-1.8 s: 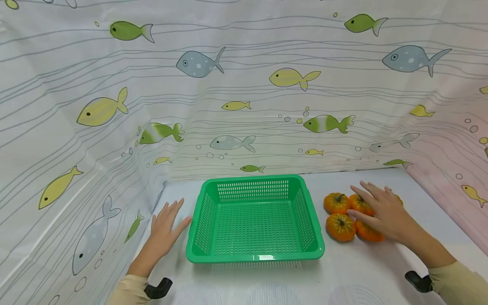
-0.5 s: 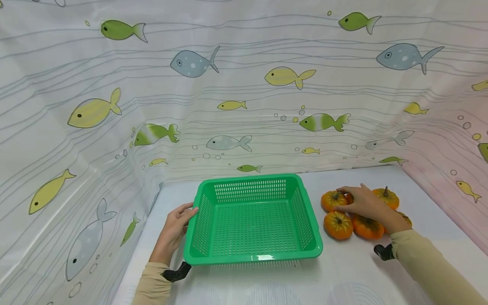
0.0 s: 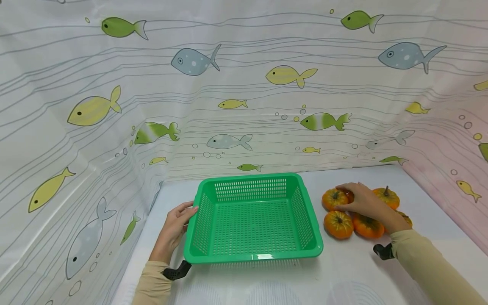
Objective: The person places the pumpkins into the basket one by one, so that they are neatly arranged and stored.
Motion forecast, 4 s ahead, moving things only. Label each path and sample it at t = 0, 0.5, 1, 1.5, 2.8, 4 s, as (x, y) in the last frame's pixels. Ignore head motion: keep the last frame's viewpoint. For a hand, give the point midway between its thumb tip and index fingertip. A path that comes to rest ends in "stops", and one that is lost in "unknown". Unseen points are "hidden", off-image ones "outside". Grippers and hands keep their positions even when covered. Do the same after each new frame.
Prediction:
small orange pumpkin: (335, 200) (335, 192) (328, 187) (316, 185) (266, 187) (236, 206)
right hand: (331, 199) (333, 191) (328, 186) (316, 183) (263, 186) (229, 205)

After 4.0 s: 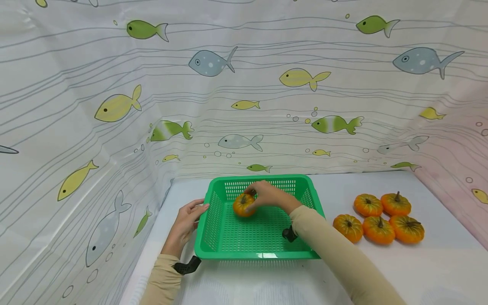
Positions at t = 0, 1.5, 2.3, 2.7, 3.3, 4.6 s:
right hand: (239, 204) (246, 197) (274, 185) (292, 184) (319, 187) (363, 205)

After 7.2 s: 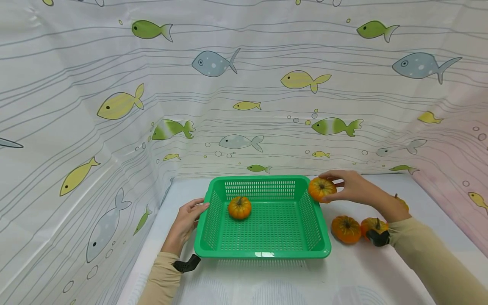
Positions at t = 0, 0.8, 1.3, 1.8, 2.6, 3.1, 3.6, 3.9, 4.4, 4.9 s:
small orange pumpkin: (322, 190) (294, 189) (279, 191) (270, 198) (261, 206) stops
right hand: (317, 189) (289, 188) (273, 191) (263, 198) (254, 206) (253, 205) (252, 199) (258, 193) (275, 188) (301, 185)

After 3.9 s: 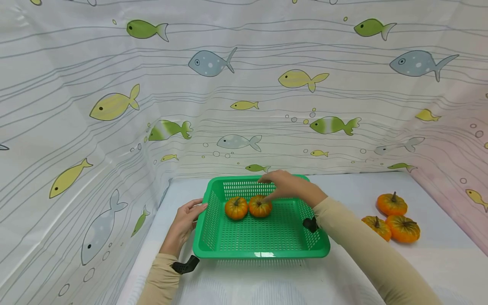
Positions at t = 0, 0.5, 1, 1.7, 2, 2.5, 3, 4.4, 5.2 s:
small orange pumpkin: (392, 205) (392, 205) (392, 205) (392, 205) (392, 205) (392, 205) (391, 205) (383, 199) (358, 191)
right hand: (257, 193) (274, 187) (300, 184) (338, 184) (357, 184) (378, 193) (384, 199) (379, 196) (353, 189)

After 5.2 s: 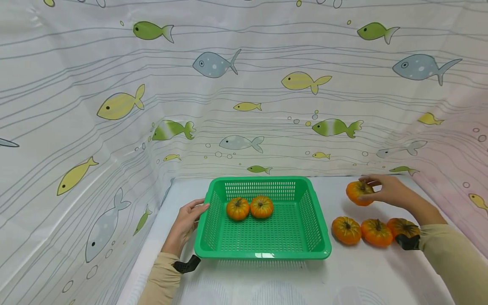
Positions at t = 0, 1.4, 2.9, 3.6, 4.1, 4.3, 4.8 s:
small orange pumpkin: (360, 193) (317, 190) (284, 202) (282, 208) stops
right hand: (354, 191) (311, 189) (277, 204) (275, 210) (273, 206) (273, 204) (278, 196)

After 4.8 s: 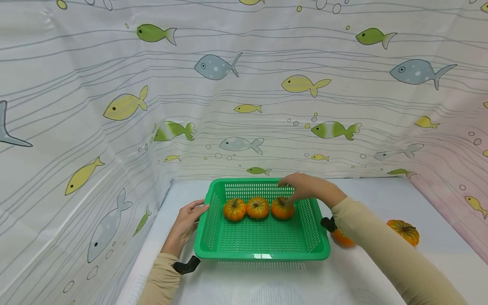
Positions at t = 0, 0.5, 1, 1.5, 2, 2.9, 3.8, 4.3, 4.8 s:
small orange pumpkin: (343, 236) (343, 236) (343, 236) (343, 236) (344, 232) (342, 227) (334, 208) (321, 201) (303, 200)
right hand: (278, 197) (296, 194) (312, 201) (325, 218) (335, 231) (333, 229) (325, 210) (313, 204) (294, 204)

